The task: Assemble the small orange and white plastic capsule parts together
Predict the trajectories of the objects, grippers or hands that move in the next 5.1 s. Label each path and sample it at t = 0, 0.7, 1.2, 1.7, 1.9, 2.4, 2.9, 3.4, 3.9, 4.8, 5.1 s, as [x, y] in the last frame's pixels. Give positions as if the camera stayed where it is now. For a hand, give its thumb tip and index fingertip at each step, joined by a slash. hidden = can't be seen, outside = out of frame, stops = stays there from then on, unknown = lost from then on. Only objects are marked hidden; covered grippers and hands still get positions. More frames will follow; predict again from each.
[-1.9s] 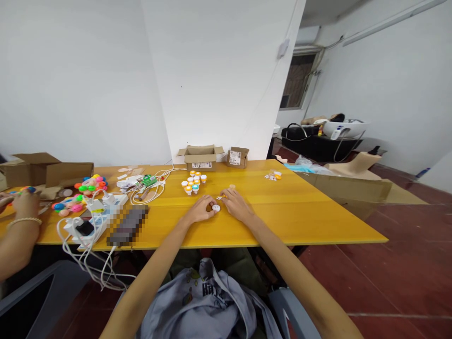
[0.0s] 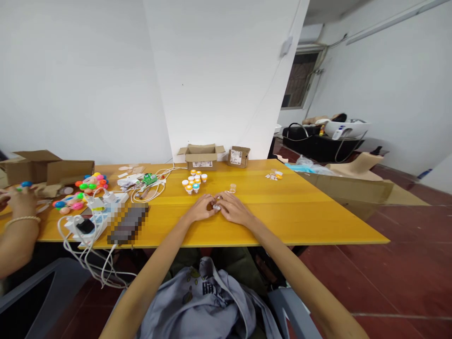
right hand: [219, 206]/[213, 208] [221, 207]/[212, 208] [220, 206]/[212, 207] [217, 203]/[215, 206] [217, 204]/[214, 207] [217, 204]/[214, 207] [228, 194]/[226, 195] [229, 196]/[227, 193] [222, 200]/[219, 195] [223, 198]/[220, 201] [227, 195]/[223, 198]

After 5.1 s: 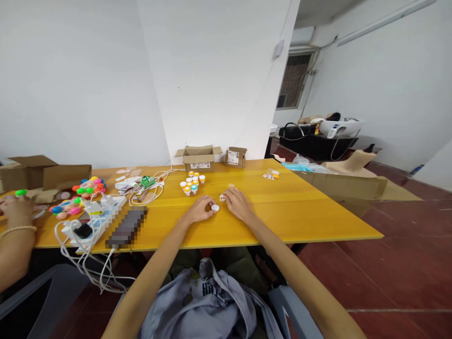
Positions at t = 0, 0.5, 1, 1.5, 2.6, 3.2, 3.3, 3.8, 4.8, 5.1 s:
orange round capsule part: hidden [227, 197] [225, 196] [218, 199] [213, 203] stops
right hand: [225, 196]/[221, 199] [227, 196]/[225, 196] [224, 197]/[223, 197] [217, 199]/[217, 201] [214, 205]/[212, 208] [214, 204]/[213, 209] [215, 203]/[214, 207] [214, 201]/[215, 207] [214, 203]/[214, 209] [213, 205]/[212, 208]

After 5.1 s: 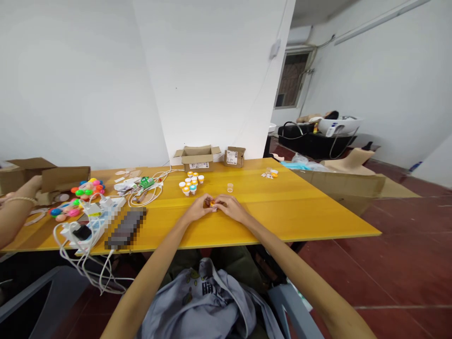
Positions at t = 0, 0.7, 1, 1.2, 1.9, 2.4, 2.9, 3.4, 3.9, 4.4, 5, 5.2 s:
left hand: [218, 210]/[213, 203] [218, 210]/[212, 204] [218, 211]/[213, 204] [217, 211]/[212, 204] [218, 207]/[213, 204] [218, 208]/[213, 204] [217, 208]/[215, 207] [216, 208]/[215, 207] [214, 207]/[214, 202] [204, 200]/[210, 196] stops
right hand: [212, 205]/[212, 208] [213, 207]/[211, 207] [213, 207]/[210, 205] [213, 207]/[210, 205] [212, 209]/[210, 203] [220, 196]/[218, 195] [222, 196]/[219, 197] [218, 200]/[217, 203] [228, 199]/[218, 195] [223, 197]/[220, 200] stops

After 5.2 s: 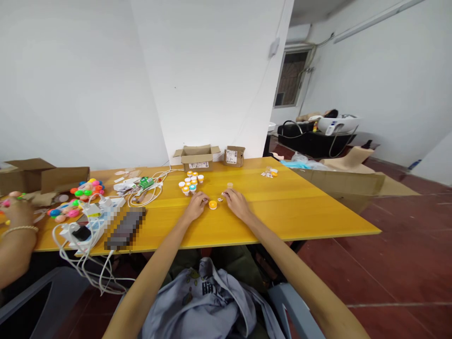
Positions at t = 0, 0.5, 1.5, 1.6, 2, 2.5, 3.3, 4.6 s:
small white plastic insert: [223, 195] [219, 192] [205, 192] [205, 192] hidden hidden hidden hidden
left hand: [206, 201]/[210, 202] [206, 199]/[206, 195] [206, 196]/[203, 188] [207, 196]/[203, 188] [206, 193]/[202, 190] stops
right hand: [222, 195]/[220, 197] [219, 191]/[217, 193] [201, 191]/[203, 193] [200, 191]/[204, 193] [203, 189]/[206, 191] [204, 190]/[205, 191] stops

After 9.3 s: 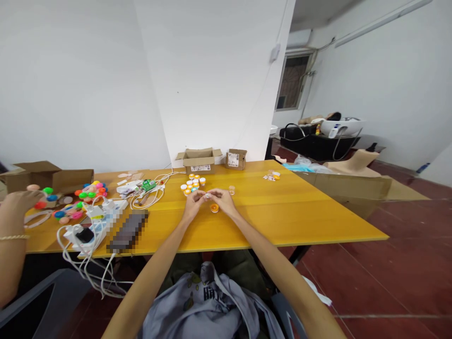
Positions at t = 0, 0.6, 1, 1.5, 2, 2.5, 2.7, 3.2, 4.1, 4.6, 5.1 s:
tiny pale plastic piece: hidden hidden hidden [221, 203] [222, 201] [222, 194] [221, 193] [216, 189] [210, 194] hidden hidden
right hand: [204, 196]/[205, 196] [205, 196]/[204, 196] [205, 197]/[204, 198] [221, 197]/[218, 199] [221, 202]/[217, 204] [219, 195]/[218, 195] [217, 195]/[215, 195] [215, 193]/[211, 191] [208, 195]/[206, 196] stops

